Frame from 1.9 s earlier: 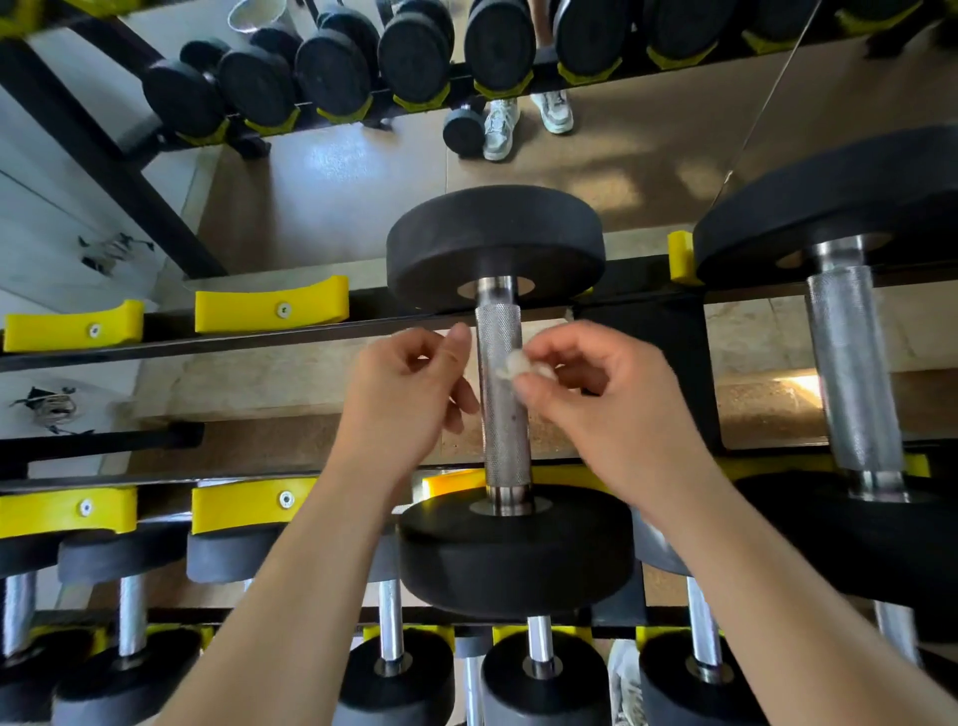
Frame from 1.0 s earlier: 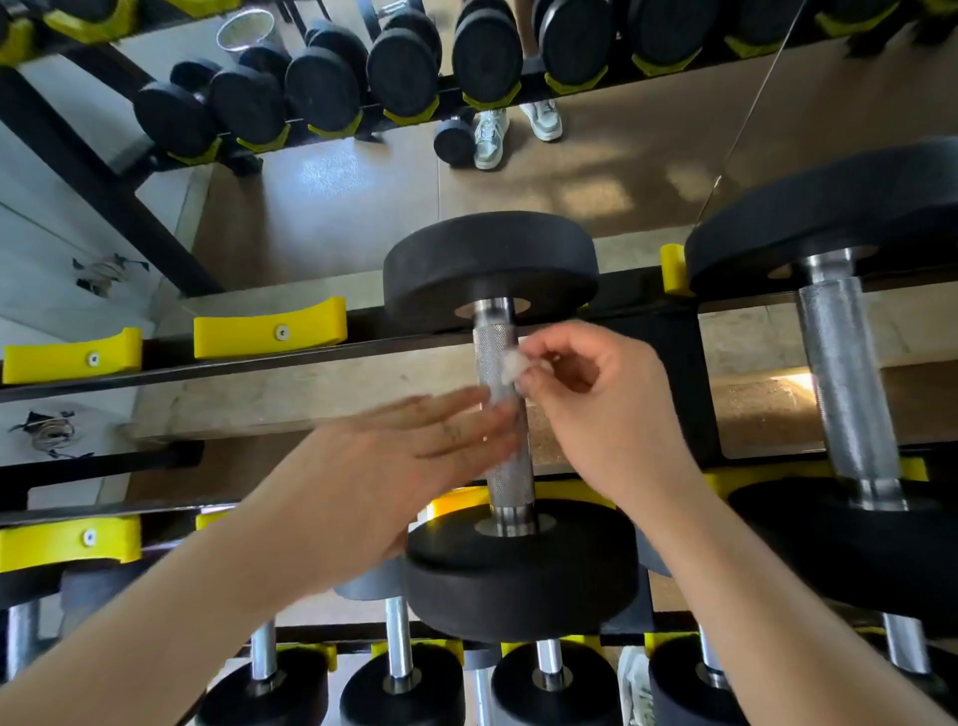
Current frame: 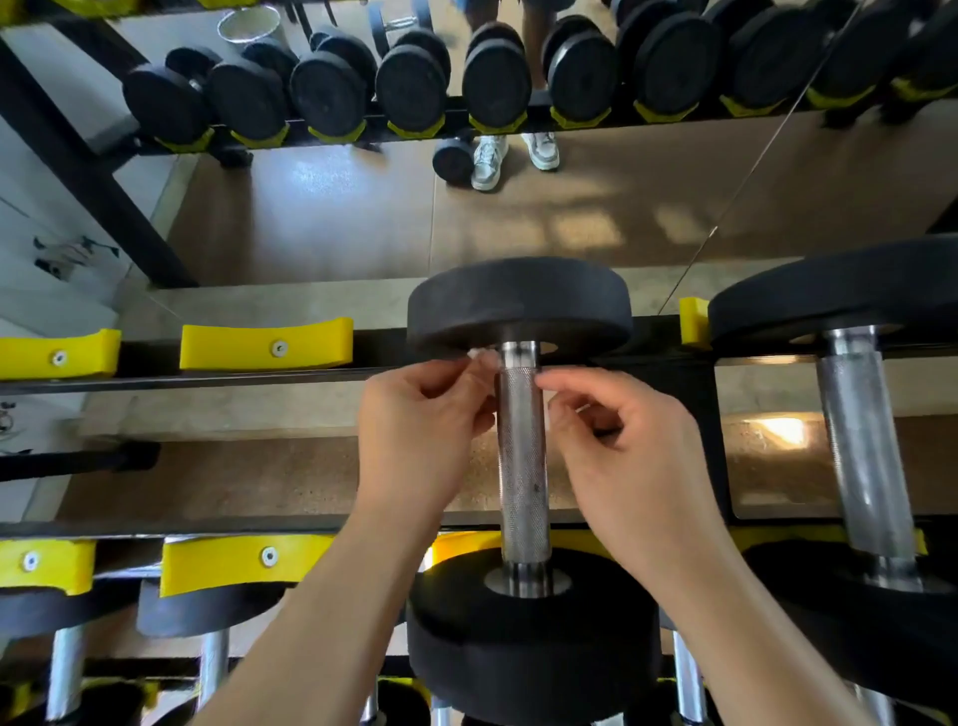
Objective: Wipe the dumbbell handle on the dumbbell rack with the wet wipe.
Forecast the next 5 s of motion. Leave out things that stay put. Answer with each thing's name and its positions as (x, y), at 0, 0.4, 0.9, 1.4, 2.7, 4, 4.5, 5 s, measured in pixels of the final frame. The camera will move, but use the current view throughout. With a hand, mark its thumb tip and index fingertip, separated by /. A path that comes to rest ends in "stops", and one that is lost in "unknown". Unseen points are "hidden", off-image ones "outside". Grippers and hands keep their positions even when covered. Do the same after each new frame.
white wet wipe: (484, 359) (532, 474) (515, 526) (511, 356) (540, 469) (512, 479) outside hidden
left hand: (484, 353)/(503, 363) (535, 473)/(540, 463) (528, 525)/(535, 541) (536, 451)/(503, 430) (511, 523)/(529, 496) (516, 444)/(499, 455) (925, 611)/(884, 595) unknown
right hand: (548, 403)/(528, 366) (546, 441)/(524, 411) (528, 483)/(504, 452) (541, 369)/(535, 348) (547, 467)/(544, 489) (514, 480)/(520, 507) outside/(879, 594) unknown

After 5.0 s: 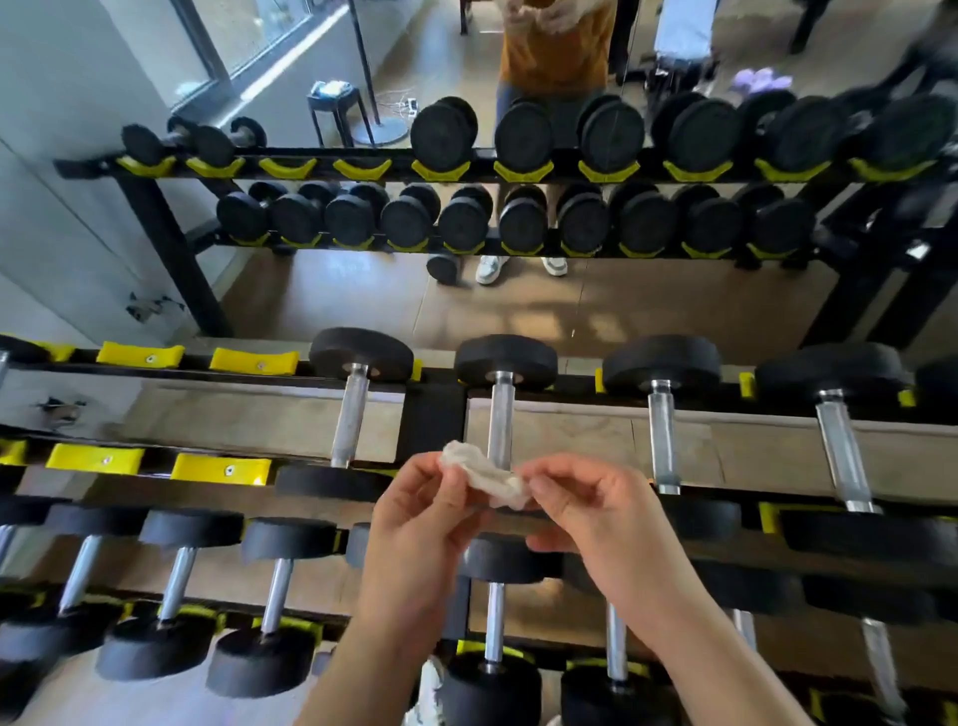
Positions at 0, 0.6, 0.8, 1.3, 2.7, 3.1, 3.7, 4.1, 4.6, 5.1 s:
white wet wipe: (486, 475) (495, 492) (471, 460) (479, 399) (501, 468) (490, 470) (495, 453) (490, 468) (491, 473) (502, 442)
left hand: (464, 467)/(483, 467) (478, 455)/(486, 455) (458, 422)/(462, 420) (482, 397)/(477, 388) (507, 491)/(463, 458) (521, 497)/(445, 459) (517, 497)/(450, 463) (495, 485)/(447, 455) (474, 447)/(477, 430) (497, 437)/(491, 418)
right hand: (528, 484)/(506, 474) (494, 506)/(496, 512) (466, 479)/(469, 468) (495, 398)/(492, 399) (501, 463)/(493, 460) (483, 462)/(478, 464) (499, 440)/(491, 442) (500, 465)/(491, 470) (498, 469)/(486, 471) (496, 443)/(488, 438)

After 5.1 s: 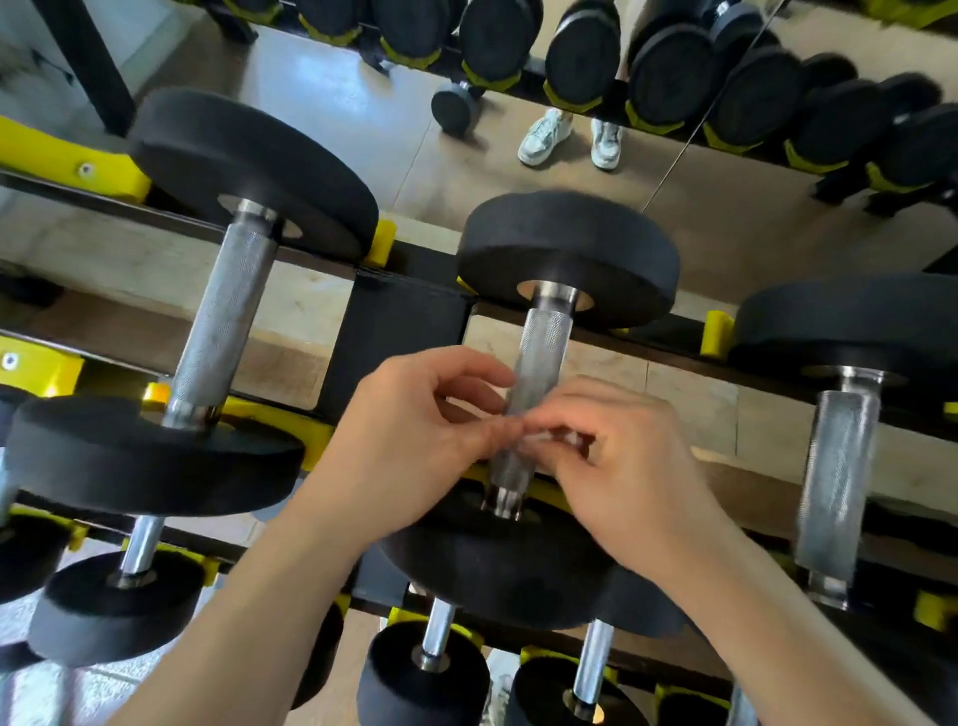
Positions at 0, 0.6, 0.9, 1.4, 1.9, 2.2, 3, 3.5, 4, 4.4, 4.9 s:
white wet wipe: (531, 434) (528, 355) (535, 349) (537, 325) (545, 309) (564, 294) (530, 289) (583, 304) (575, 307) (549, 402) (547, 445)
left hand: (524, 425)/(519, 381) (532, 315)/(531, 301) (555, 355)/(540, 316) (525, 295)/(544, 298) (523, 285)/(538, 324) (552, 281)/(548, 315) (535, 294)/(554, 283) (573, 320)/(579, 300) (519, 343)/(568, 299) (465, 426)/(529, 390) (540, 439)/(569, 437)
right hand: (517, 431)/(503, 416) (535, 337)/(542, 316) (557, 366)/(552, 335) (543, 345)/(551, 317) (574, 313)/(572, 299) (562, 364)/(570, 307) (552, 298)/(542, 290) (574, 301)/(553, 344) (573, 309)/(543, 340) (550, 394)/(536, 404) (534, 440)/(533, 449)

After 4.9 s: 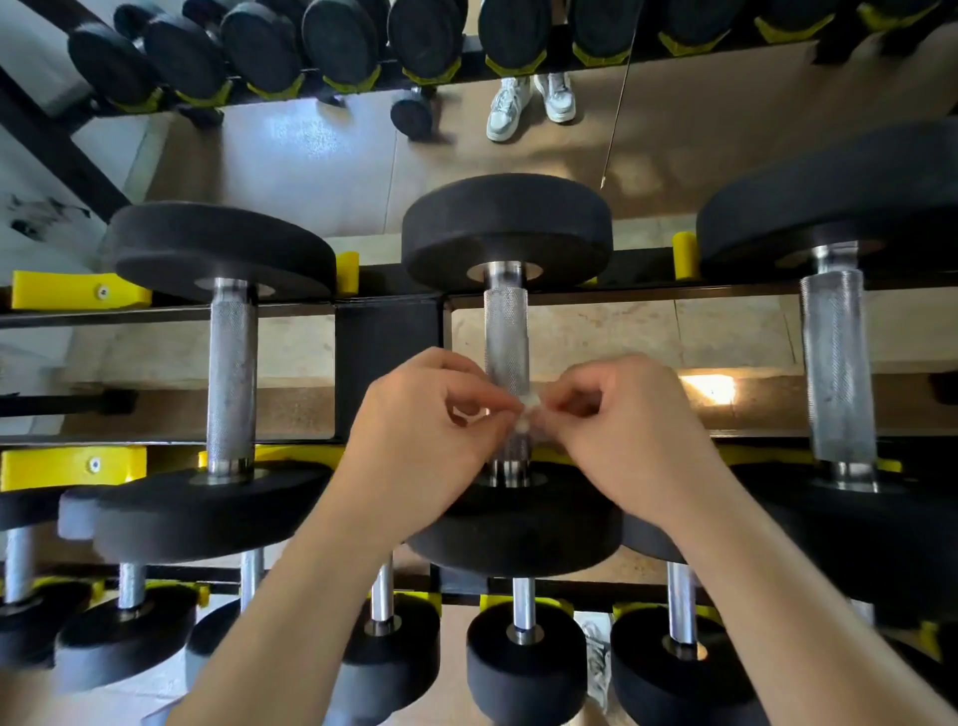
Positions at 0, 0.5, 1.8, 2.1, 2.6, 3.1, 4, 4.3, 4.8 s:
white wet wipe: (525, 413) (495, 444) (489, 288) (492, 282) (539, 310) (513, 335) (492, 433) (485, 455) (483, 404)
left hand: (518, 409)/(537, 400) (483, 452)/(488, 437) (488, 295)/(494, 294) (507, 286)/(502, 314) (532, 258)/(494, 320) (473, 401)/(473, 398) (492, 473)/(496, 440) (496, 493)/(468, 434) (492, 495)/(454, 429)
right hand: (515, 411)/(517, 420) (481, 440)/(500, 443) (503, 306)/(502, 270) (512, 315)/(512, 269) (550, 297)/(545, 289) (501, 335)/(508, 303) (499, 437)/(488, 436) (492, 452)/(485, 461) (491, 399)/(487, 408)

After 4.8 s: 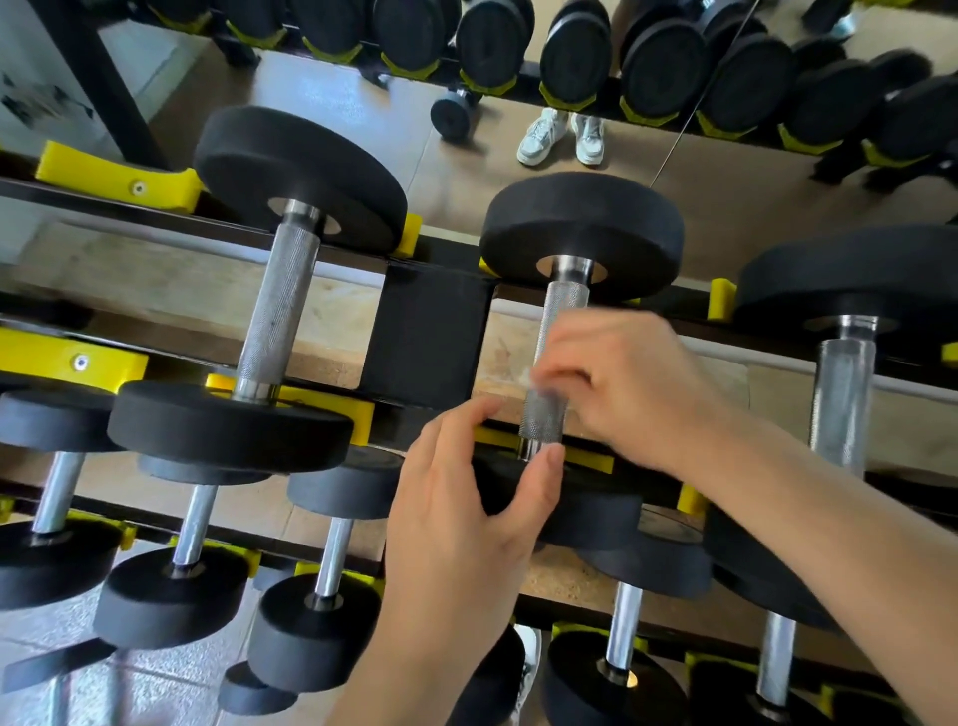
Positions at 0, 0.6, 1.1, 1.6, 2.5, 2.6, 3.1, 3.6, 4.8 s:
white wet wipe: (533, 383) (527, 422) (544, 370) (553, 391) (540, 374) (556, 340) (587, 282) (550, 285) (557, 316)
left hand: (563, 456)/(517, 395) (612, 550)/(595, 472) (594, 553)/(585, 451) (600, 534)/(617, 492) (557, 411)/(561, 363) (559, 383)/(561, 334) (560, 301)/(562, 287) (549, 296)/(573, 248) (547, 317)/(542, 329)
right hand: (542, 380)/(536, 388) (534, 418)/(531, 419) (556, 368)/(549, 355) (546, 380)/(550, 379) (545, 368)/(538, 355) (565, 325)/(564, 313) (589, 281)/(584, 279) (553, 288)/(552, 268) (565, 328)/(554, 283)

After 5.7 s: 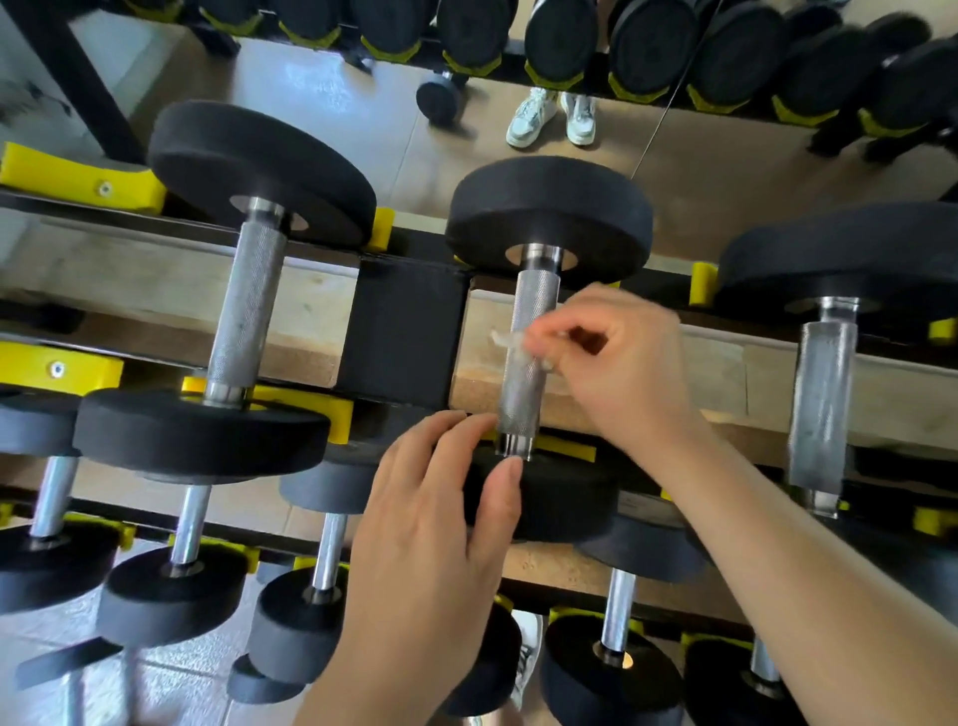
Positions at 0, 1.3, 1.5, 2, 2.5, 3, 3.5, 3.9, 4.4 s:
white wet wipe: (513, 343) (516, 414) (519, 407) (528, 386) (562, 398) (533, 439) (536, 422) (544, 374) (582, 372)
left hand: (510, 461)/(504, 409) (517, 431)/(517, 368) (516, 425)/(533, 373) (515, 412)/(534, 365) (555, 390)/(576, 382) (534, 393)/(549, 367) (514, 378)/(540, 360) (519, 372)/(535, 354) (552, 377)/(531, 340)
right hand: (527, 340)/(526, 334) (520, 399)/(518, 396) (523, 399)/(530, 398) (526, 357)/(534, 355) (546, 354)/(570, 353) (536, 408)/(535, 406) (537, 390)/(540, 395) (539, 355)/(545, 359) (579, 346)/(588, 341)

